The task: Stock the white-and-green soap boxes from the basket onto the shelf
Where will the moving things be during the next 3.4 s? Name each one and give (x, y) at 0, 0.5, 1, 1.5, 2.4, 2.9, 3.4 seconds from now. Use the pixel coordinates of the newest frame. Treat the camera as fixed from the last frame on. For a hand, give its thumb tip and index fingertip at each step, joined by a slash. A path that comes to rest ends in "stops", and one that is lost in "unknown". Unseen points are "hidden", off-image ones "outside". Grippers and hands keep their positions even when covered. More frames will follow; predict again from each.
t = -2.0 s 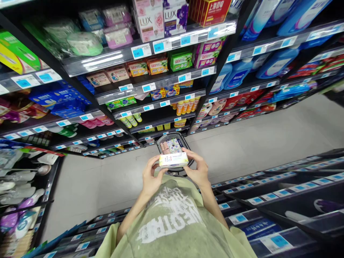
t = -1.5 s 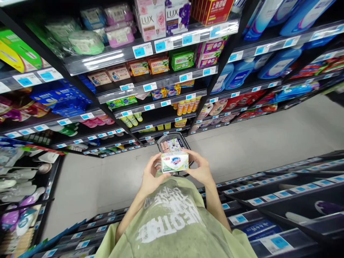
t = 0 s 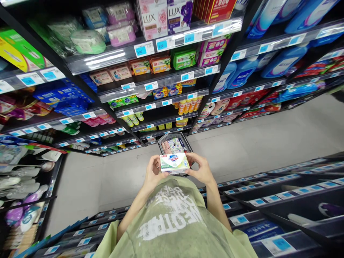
white-and-green soap box: (175, 163) (175, 164) (172, 168) (173, 166) (182, 167) (187, 167) (185, 168)
left hand: (169, 173)/(162, 158) (169, 176)/(161, 158) (175, 181)/(166, 162) (176, 178)/(172, 166) (173, 176)/(172, 166) (174, 175)/(174, 168) (172, 174)/(174, 168)
right hand: (183, 171)/(184, 155) (184, 174)/(184, 155) (178, 171)/(174, 157) (179, 165)/(175, 153) unknown

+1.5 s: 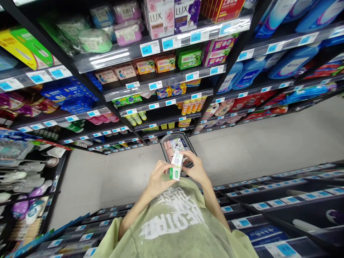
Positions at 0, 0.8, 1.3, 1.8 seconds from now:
white-and-green soap box: (176, 166) (185, 167) (190, 168) (188, 168)

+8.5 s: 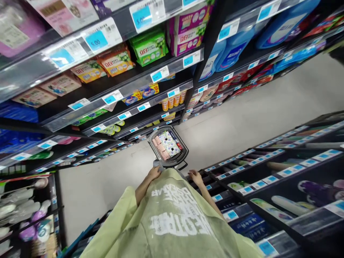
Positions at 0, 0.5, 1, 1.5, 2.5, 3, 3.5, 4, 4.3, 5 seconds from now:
pink wrapped soap bar: hidden hidden hidden hidden (164, 156) (166, 160) (169, 169) (184, 171) (178, 175) (175, 178)
right hand: (188, 171)/(188, 173) (180, 174)/(180, 174) (175, 169)/(173, 169) (172, 169)/(171, 171) (170, 175)/(170, 174) unknown

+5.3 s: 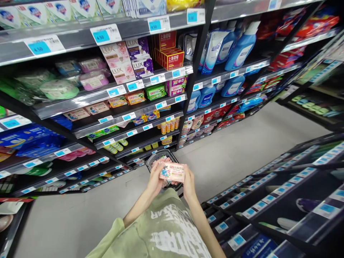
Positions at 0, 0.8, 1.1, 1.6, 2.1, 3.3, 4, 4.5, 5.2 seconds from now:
left hand: (165, 162)/(165, 160) (161, 161)/(161, 162) (160, 160)/(162, 159) (159, 160)/(161, 157) (157, 160)/(159, 158) (156, 160)/(158, 157) (159, 163)/(160, 171) (157, 164)/(161, 172) (156, 164)/(157, 174)
right hand: (184, 164)/(175, 166) (181, 164)/(170, 167) (182, 164)/(171, 168) (183, 164)/(171, 167) (182, 166)/(177, 162) (184, 167)/(176, 163) (189, 166)/(179, 170) stops

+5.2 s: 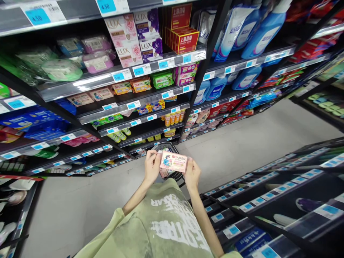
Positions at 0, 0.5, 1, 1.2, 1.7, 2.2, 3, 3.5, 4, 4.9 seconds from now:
pink wrapped soap bar: (174, 162) (175, 162) (175, 161) (174, 160) (175, 160) (175, 160) (174, 159) (170, 156) (171, 156) (175, 157)
left hand: (159, 154)/(159, 163) (161, 154)/(161, 163) (161, 153)/(163, 162) (162, 153)/(167, 155) (165, 157)/(163, 162) (167, 164)/(161, 163) (164, 159)/(160, 163) (158, 155)/(158, 159) (160, 154)/(160, 157) (164, 157)/(159, 160)
right hand: (190, 159)/(182, 162) (191, 157)/(186, 166) (191, 157)/(186, 165) (190, 156)/(184, 163) (186, 156)/(182, 161) (187, 156)/(182, 161) (186, 156)/(182, 161) (182, 162)/(185, 155) (184, 160)/(188, 157) (188, 158)/(190, 159)

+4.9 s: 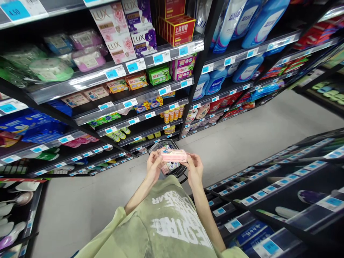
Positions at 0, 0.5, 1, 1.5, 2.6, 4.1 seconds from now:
pink wrapped soap bar: (174, 156) (171, 156) (172, 156) (172, 157) (172, 164) (156, 161)
left hand: (163, 155)/(158, 159) (159, 155)/(157, 158) (158, 155)/(157, 157) (159, 155)/(159, 155) (168, 175)/(162, 155) (151, 168)/(154, 157)
right hand: (188, 156)/(190, 156) (186, 157)/(188, 157) (186, 157)/(187, 157) (186, 156)/(187, 157) (173, 165)/(183, 149) (169, 164)/(170, 161)

